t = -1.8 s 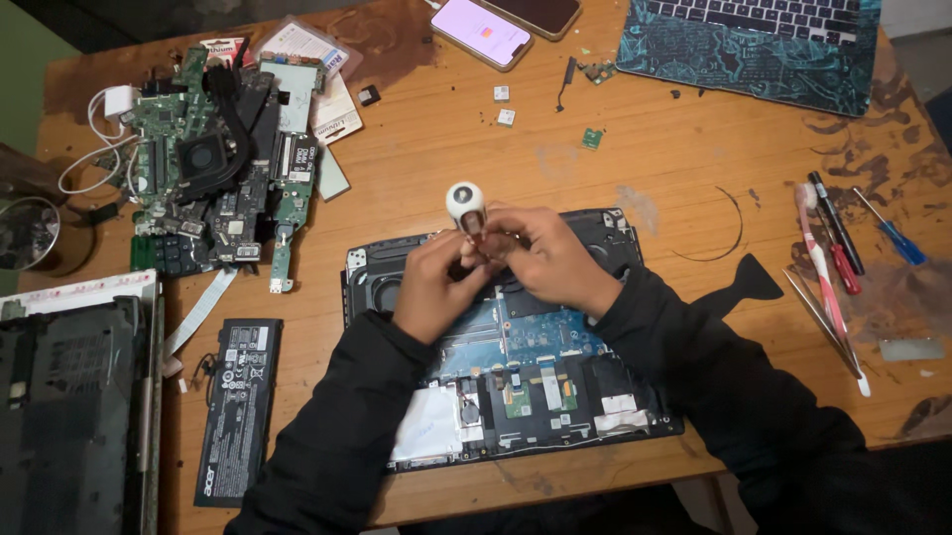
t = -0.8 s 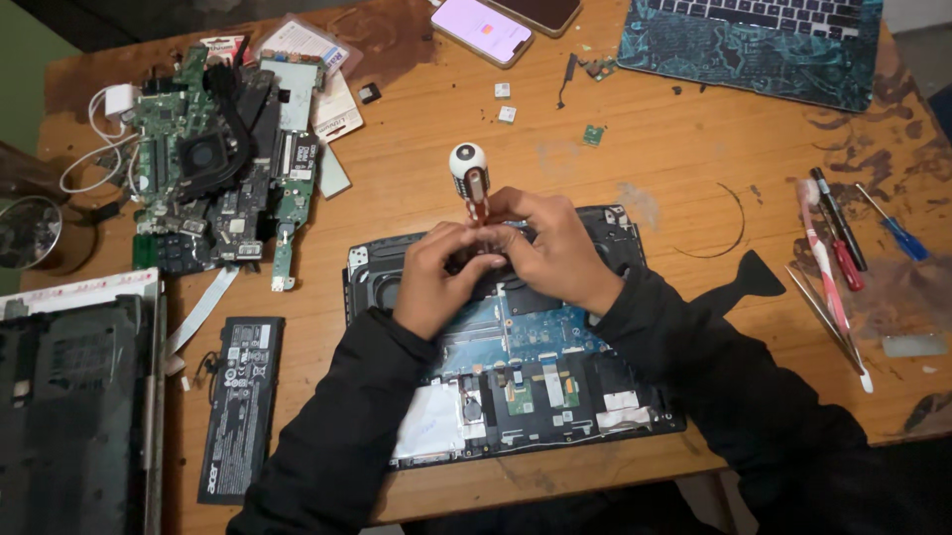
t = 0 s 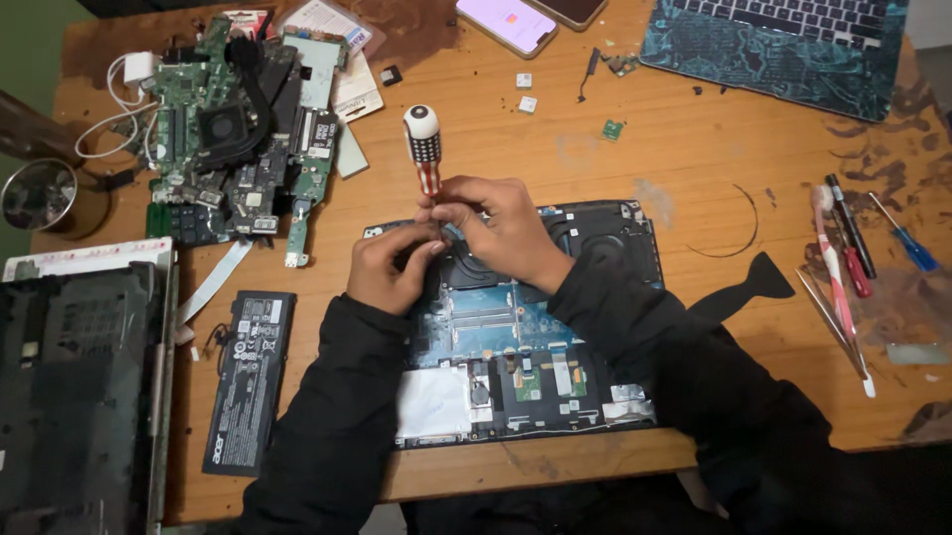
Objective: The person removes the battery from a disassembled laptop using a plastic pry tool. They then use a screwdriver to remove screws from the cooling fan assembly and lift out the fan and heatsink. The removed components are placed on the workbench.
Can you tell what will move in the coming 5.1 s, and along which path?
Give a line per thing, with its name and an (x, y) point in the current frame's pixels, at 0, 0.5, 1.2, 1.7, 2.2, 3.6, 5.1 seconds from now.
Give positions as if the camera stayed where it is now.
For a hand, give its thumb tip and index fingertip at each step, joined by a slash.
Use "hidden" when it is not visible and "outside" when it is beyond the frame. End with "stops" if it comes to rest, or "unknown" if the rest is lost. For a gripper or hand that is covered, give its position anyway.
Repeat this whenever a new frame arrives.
screwdriver with stars-and-stripes handle: (430, 178) (429, 196) (428, 199) (418, 207) (414, 211) (429, 209) (432, 222)
left hand: (434, 243)/(436, 235) (435, 248)/(434, 240) (443, 254)/(435, 235) (440, 250)/(430, 231) (439, 250)/(430, 233) (439, 267)/(443, 259) (446, 272)/(440, 250)
right hand: (444, 206)/(432, 201) (444, 217)/(428, 205) (434, 235)/(437, 216) (427, 249)/(431, 230) (430, 248)/(428, 225) (440, 235)/(426, 236) (425, 264)/(432, 243)

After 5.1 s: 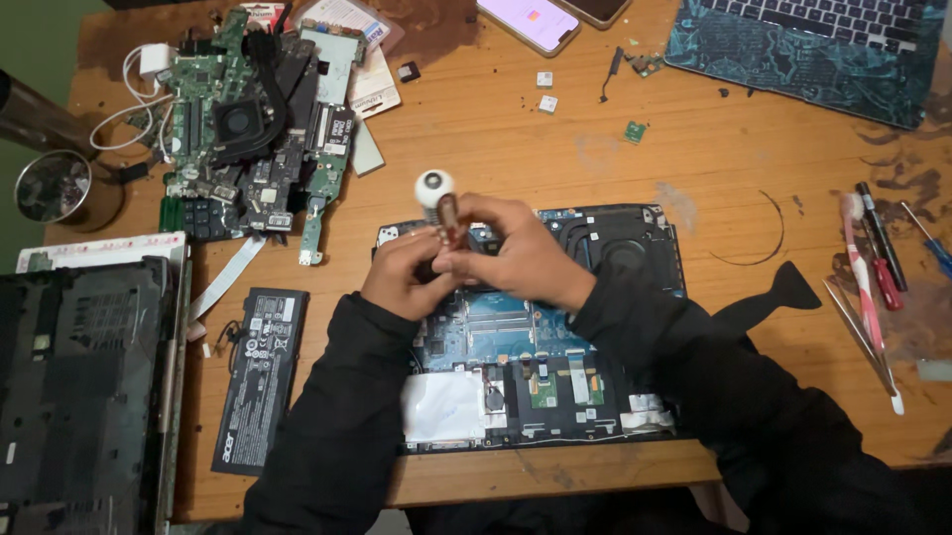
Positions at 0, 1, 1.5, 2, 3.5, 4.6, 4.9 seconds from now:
screwdriver with stars-and-stripes handle: (448, 223) (444, 234) (444, 209) (758, 168) (766, 211) (774, 214) (774, 214)
left hand: (461, 274)/(456, 252) (459, 279)/(458, 267) (474, 284)/(455, 247) (456, 321)/(462, 310) (456, 301)/(453, 297) (612, 298)/(610, 294) (623, 298)/(615, 291)
right hand: (441, 268)/(448, 245) (452, 267)/(455, 255) (449, 252)/(445, 248) (740, 203)/(736, 203) (765, 246)/(784, 233) (732, 273)/(739, 270) (734, 274)/(741, 270)

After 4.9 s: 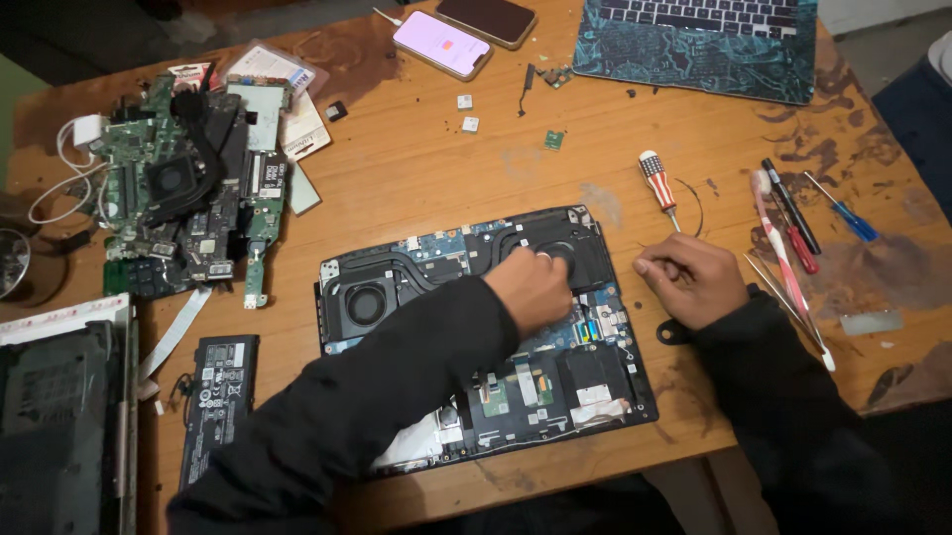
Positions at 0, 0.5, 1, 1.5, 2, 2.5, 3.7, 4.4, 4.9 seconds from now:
laptop cooling fan, black with silver back: (562, 259) (562, 259) (562, 259) (562, 259) (562, 259) (562, 259) (541, 264) (552, 257) (537, 307)
left hand: (548, 302)/(541, 297) (547, 301)/(539, 291) (534, 304)/(525, 297) (537, 297)/(529, 286) (517, 269)/(513, 263) (382, 285)/(377, 271) (385, 299)/(381, 291) (392, 303)/(389, 293) (477, 333)/(465, 262)
right hand: (639, 265)/(645, 261) (641, 267)/(647, 264) (638, 270)/(644, 266) (637, 273)/(642, 270) (637, 272)/(640, 269) (576, 271)/(582, 259) (543, 280)/(549, 278) (545, 315)/(543, 315) (572, 282)/(577, 282)

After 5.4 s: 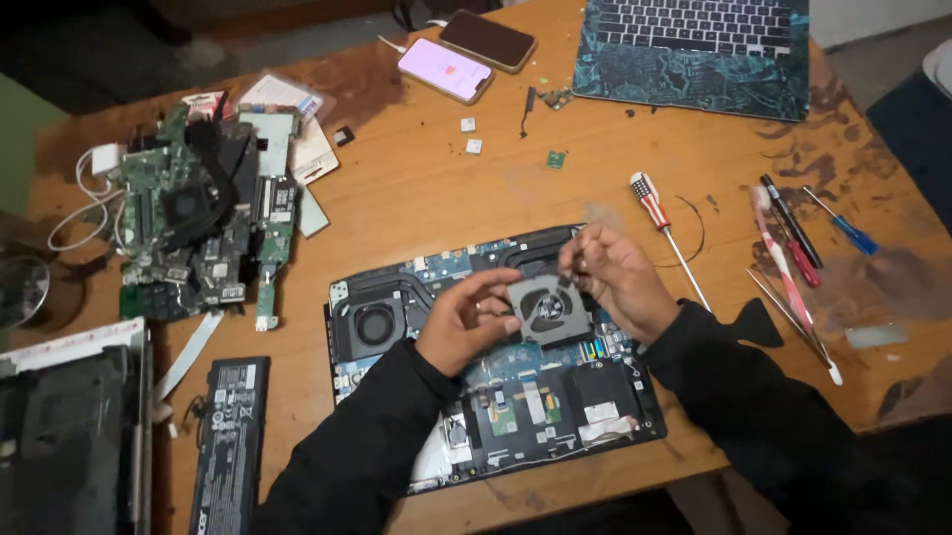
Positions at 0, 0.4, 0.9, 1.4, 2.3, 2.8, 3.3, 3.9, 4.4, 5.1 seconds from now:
laptop cooling fan, black with silver back: (546, 309) (532, 306) (512, 291) (505, 298) (507, 307) (509, 313) stops
left hand: (512, 326)/(515, 274) (509, 324)/(513, 306) (480, 294)/(478, 257) (463, 278)/(475, 268) (466, 280)/(481, 274) (469, 284)/(483, 280) stops
right hand: (588, 245)/(582, 251) (577, 253)/(573, 256) (550, 308)/(562, 281) (543, 337)/(534, 294) (541, 348)/(521, 261) (541, 354)/(516, 270) stops

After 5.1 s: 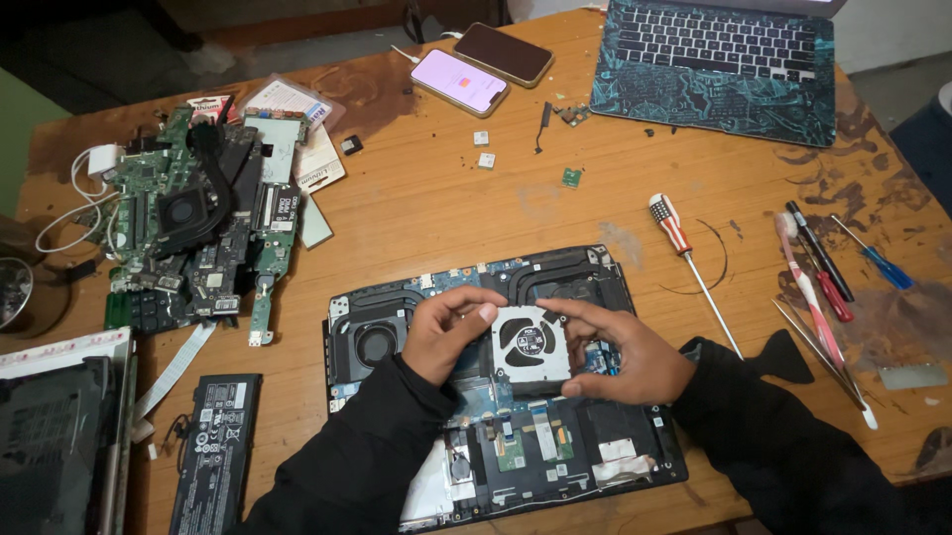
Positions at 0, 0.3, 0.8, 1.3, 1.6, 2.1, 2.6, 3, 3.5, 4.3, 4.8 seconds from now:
left hand: (489, 312)/(503, 305) (489, 311)/(502, 305) (490, 312)/(503, 305) (490, 312)/(502, 305) (490, 311)/(502, 305) (489, 311)/(501, 304) (489, 311)/(501, 304) (487, 310)/(501, 303) (496, 337)/(518, 296) (527, 392)/(536, 298) (537, 396)/(540, 304)
right hand: (566, 393)/(540, 301) (566, 394)/(540, 301) (565, 393)/(540, 301) (565, 393)/(539, 300) (566, 393)/(540, 299) (564, 392)/(538, 299) (562, 389)/(534, 299) (563, 384)/(540, 295) (576, 350)/(557, 285) (589, 330)/(563, 300) (571, 343)/(556, 310)

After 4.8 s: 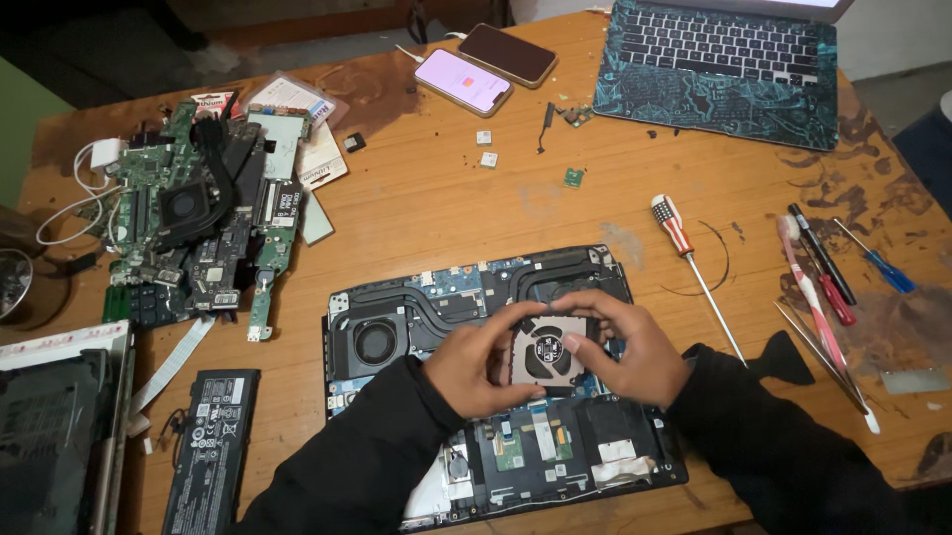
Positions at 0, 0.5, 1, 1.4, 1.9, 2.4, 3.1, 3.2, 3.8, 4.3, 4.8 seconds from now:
left hand: (537, 396)/(542, 303) (539, 391)/(540, 300) (539, 391)/(539, 301) (538, 390)/(540, 302) (539, 391)/(539, 303) (526, 370)/(529, 337) (539, 401)/(540, 301) (537, 400)/(536, 302) (539, 391)/(535, 298) (538, 392)/(534, 297) (553, 405)/(528, 321)
right hand: (572, 343)/(558, 310) (569, 351)/(552, 304) (567, 351)/(549, 304) (565, 360)/(549, 303) (561, 391)/(546, 304) (574, 340)/(568, 357) (576, 332)/(571, 358) (573, 333)/(568, 357) (577, 335)/(549, 312) (577, 333)/(550, 323) (558, 350)/(556, 331)

